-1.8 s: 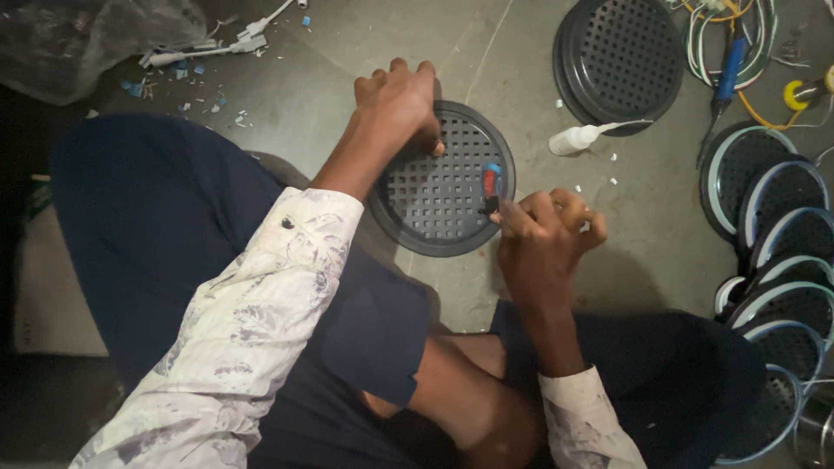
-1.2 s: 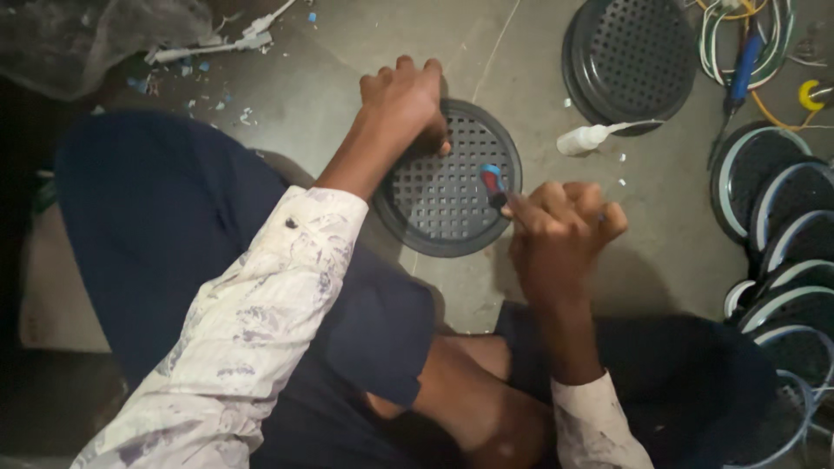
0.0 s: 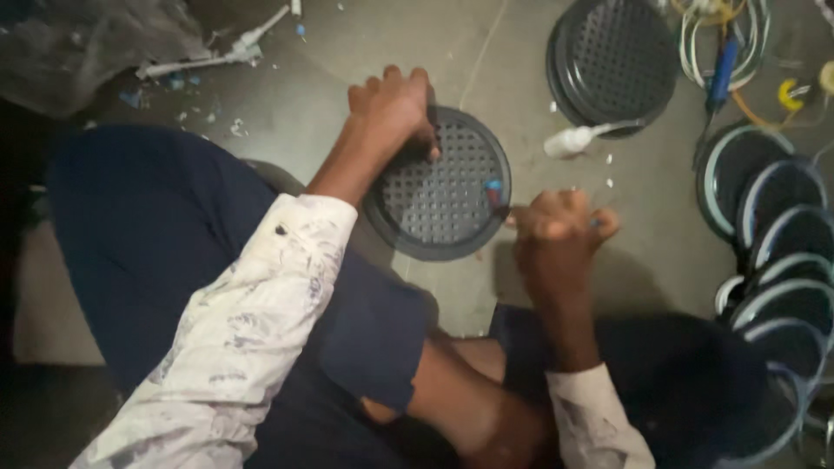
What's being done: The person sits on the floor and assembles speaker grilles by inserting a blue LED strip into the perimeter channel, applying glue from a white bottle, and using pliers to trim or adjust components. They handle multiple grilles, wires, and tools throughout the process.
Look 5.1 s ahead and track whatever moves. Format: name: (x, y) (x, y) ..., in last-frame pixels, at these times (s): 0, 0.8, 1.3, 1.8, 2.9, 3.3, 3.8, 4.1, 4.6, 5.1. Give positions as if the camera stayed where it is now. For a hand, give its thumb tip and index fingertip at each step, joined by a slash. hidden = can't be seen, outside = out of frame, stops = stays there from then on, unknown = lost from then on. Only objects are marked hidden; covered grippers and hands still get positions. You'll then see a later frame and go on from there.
round black perforated speaker grille: (437, 184) (433, 180) (432, 174) (431, 180) (428, 180) (428, 188) (428, 191) (426, 191) (429, 179) (451, 171)
pliers with red and blue handles: (504, 208) (499, 202) (509, 191) (517, 198) (520, 196) (509, 201) (473, 211) (454, 251) (584, 203) (566, 221)
left hand: (429, 153)/(413, 82) (425, 151)/(408, 81) (425, 151)/(408, 82) (428, 146)/(411, 81) (427, 154)/(412, 88) (421, 159)/(407, 92) (422, 165)/(408, 98) (422, 164)/(405, 97) (435, 190)/(433, 96) (460, 76)/(432, 88)
right hand: (516, 206)/(509, 213) (509, 201)/(502, 208) (523, 203)/(520, 207) (527, 210)/(514, 210) (524, 217)/(526, 218) (499, 222)/(496, 232) (466, 245)/(460, 249) (453, 286)/(466, 275) (577, 213)/(596, 212) (483, 226)/(505, 222)

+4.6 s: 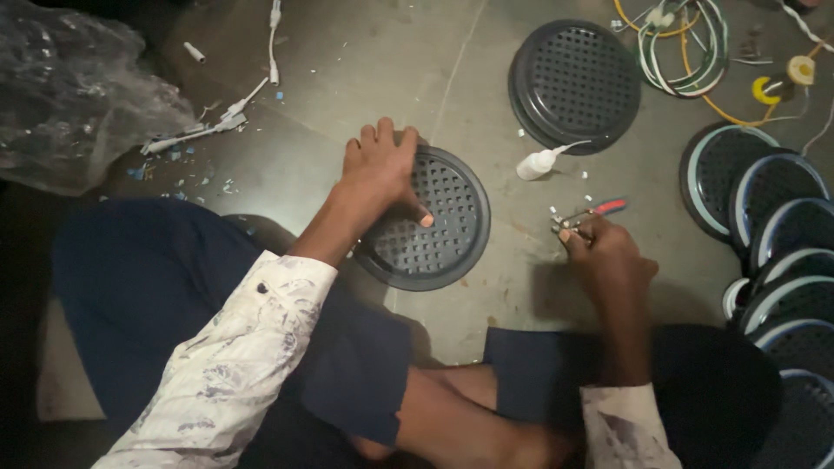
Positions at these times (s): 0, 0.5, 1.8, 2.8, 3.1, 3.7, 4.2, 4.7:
round black perforated speaker grille: (418, 218) (434, 210) (449, 189) (443, 199) stops
pliers with red and blue handles: (579, 221) (562, 241) stops
left hand: (425, 228)/(413, 143) (430, 126)/(411, 136) (409, 154)/(441, 102) (405, 166)/(432, 114) (409, 168)/(438, 117) stops
right hand: (565, 234)/(585, 230) (468, 258)/(491, 252) (436, 252)/(443, 237) (449, 228)/(456, 215) (426, 239)/(446, 217) (440, 232)/(442, 219) (419, 249)/(437, 220) (432, 242)/(445, 213)

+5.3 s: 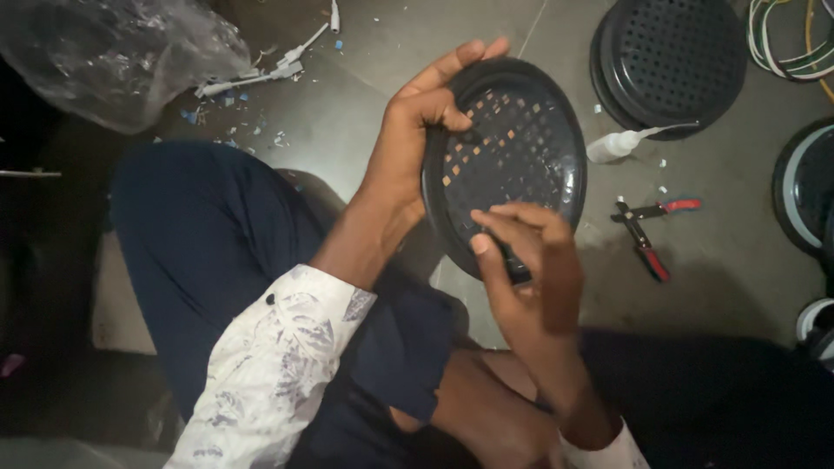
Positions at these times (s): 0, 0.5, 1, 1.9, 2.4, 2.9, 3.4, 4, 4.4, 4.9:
round black perforated speaker grille: (504, 169) (502, 174) (500, 183) (502, 188) (503, 171) (484, 164) (486, 160) (504, 136) (510, 133) (512, 130)
left hand: (455, 120)/(485, 49) (459, 124)/(489, 59) (472, 136)/(508, 72) (476, 141)/(516, 76) (463, 125)/(492, 60) (455, 118)/(466, 62) (441, 117)/(447, 67) (435, 103)/(439, 45) (429, 102)/(430, 43) (421, 96)/(421, 38)
right hand: (477, 240)/(486, 218) (471, 242)/(492, 205) (463, 236)/(486, 201) (487, 209)/(494, 200) (486, 231)/(485, 211) (449, 260)/(474, 225) (460, 250)/(482, 209) (462, 255)/(490, 213) (488, 258)/(538, 212) (520, 242)/(531, 212)

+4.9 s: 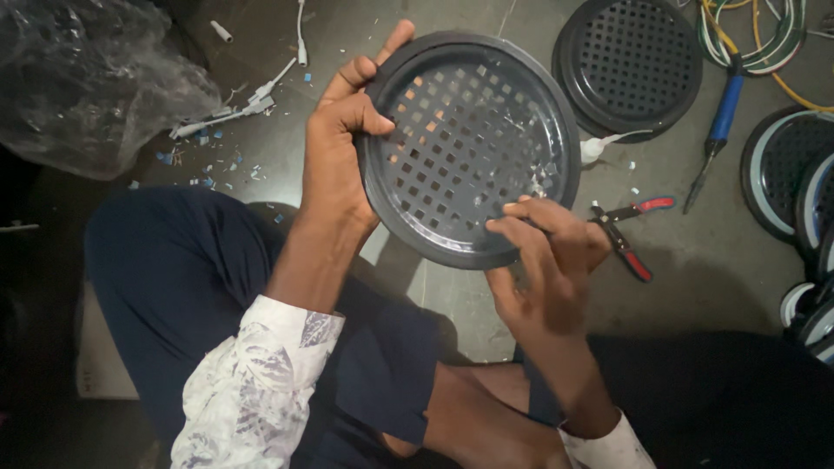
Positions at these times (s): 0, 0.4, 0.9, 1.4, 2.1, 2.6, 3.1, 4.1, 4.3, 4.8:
round black perforated speaker grille: (469, 150) (467, 154) (459, 149) (479, 110) (479, 181) (456, 186) (465, 195) (474, 206) stops
pliers with red and blue handles: (616, 227) (616, 227) (616, 227) (616, 227) (616, 227) (622, 212) (625, 210) hidden hidden hidden
left hand: (380, 125)/(375, 72) (387, 128)/(381, 74) (389, 128)/(389, 78) (447, 159)/(470, 132) (479, 135)/(485, 129) (409, 164)/(383, 132) (430, 189)/(390, 142) (427, 192)/(402, 155) (425, 201)/(404, 166) (422, 191)/(407, 166)
right hand: (490, 255)/(494, 226) (479, 263)/(495, 205) (506, 253)/(521, 182) (521, 222)/(535, 198) (467, 231)/(458, 230) (568, 229)/(586, 239) (606, 225)/(633, 215) (461, 241)/(474, 246) stops

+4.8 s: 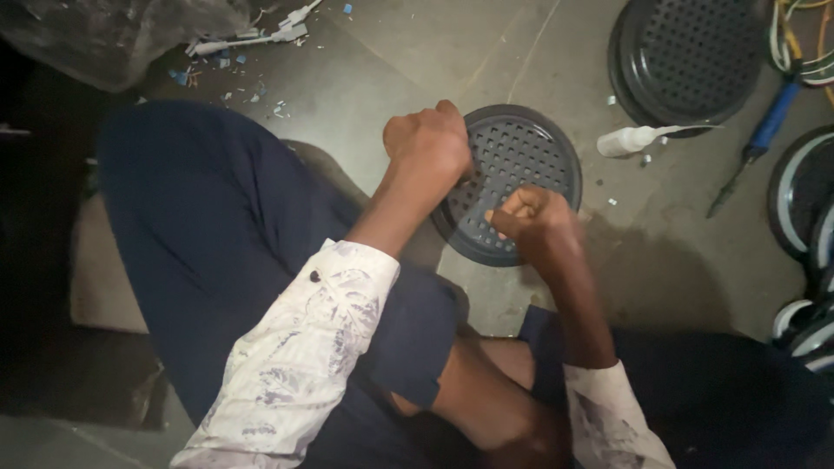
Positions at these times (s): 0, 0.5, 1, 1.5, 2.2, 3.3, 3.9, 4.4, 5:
round black perforated speaker grille: (504, 185) (504, 188) (506, 185) (507, 182) (507, 179) (507, 179) (508, 179) (506, 176) (425, 69)
left hand: (456, 158)/(443, 129) (460, 167)/(441, 130) (455, 161)/(443, 132) (452, 142)/(444, 124) (463, 170)/(439, 121) (466, 172)/(439, 119) (467, 168)/(439, 118) (491, 91)/(470, 118) outside
right hand: (491, 218)/(506, 226) (495, 205)/(509, 225) (497, 205)/(508, 216) (497, 209)/(511, 222) (489, 283)/(485, 241) (492, 269)/(504, 215) (512, 226)/(530, 196) (557, 226)/(569, 217) (518, 248)/(578, 203)

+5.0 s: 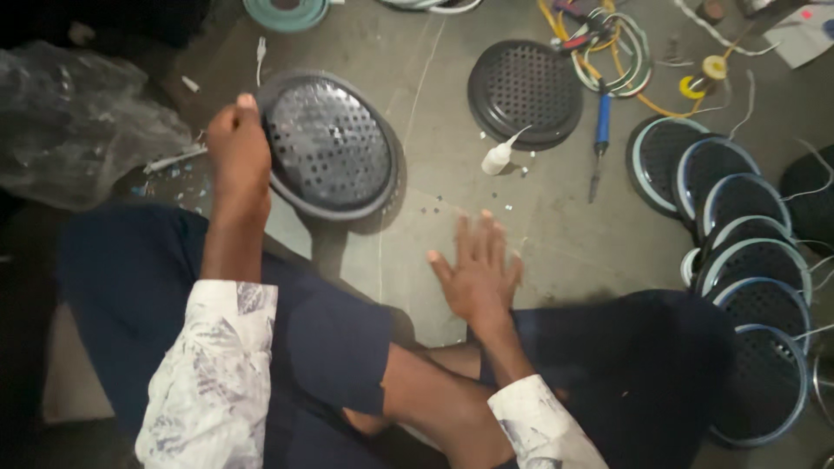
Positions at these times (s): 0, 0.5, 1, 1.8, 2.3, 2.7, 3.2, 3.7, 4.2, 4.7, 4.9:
round black perforated speaker grille: (327, 145) (330, 161) (362, 217) (399, 220) (410, 219) (410, 219) (410, 219) (410, 219) (405, 212) (394, 217) (391, 219)
pliers with red and blue handles: (586, 29) (586, 29) (586, 29) (586, 29) (586, 29) (586, 29) (586, 29) (609, 23) (543, 115) (388, 203) (388, 207)
left hand: (245, 94)/(262, 118) (257, 99)/(269, 127) (308, 155)/(321, 179) (366, 174)/(361, 179) (448, 158)/(380, 96) (345, 127)/(312, 129) (356, 181)/(337, 168) (356, 183)/(338, 169) (375, 190)/(348, 166) (379, 202)/(358, 165) (377, 199)/(358, 167)
right hand: (432, 257)/(465, 213) (428, 235)/(460, 198) (478, 257)/(512, 237) (475, 279)/(500, 255) (484, 251)/(509, 229) (567, 211)/(570, 202) (631, 55)/(631, 49) (614, 43)/(617, 36) (537, 179)/(543, 169) (408, 222)/(419, 216) (411, 223)/(420, 219)

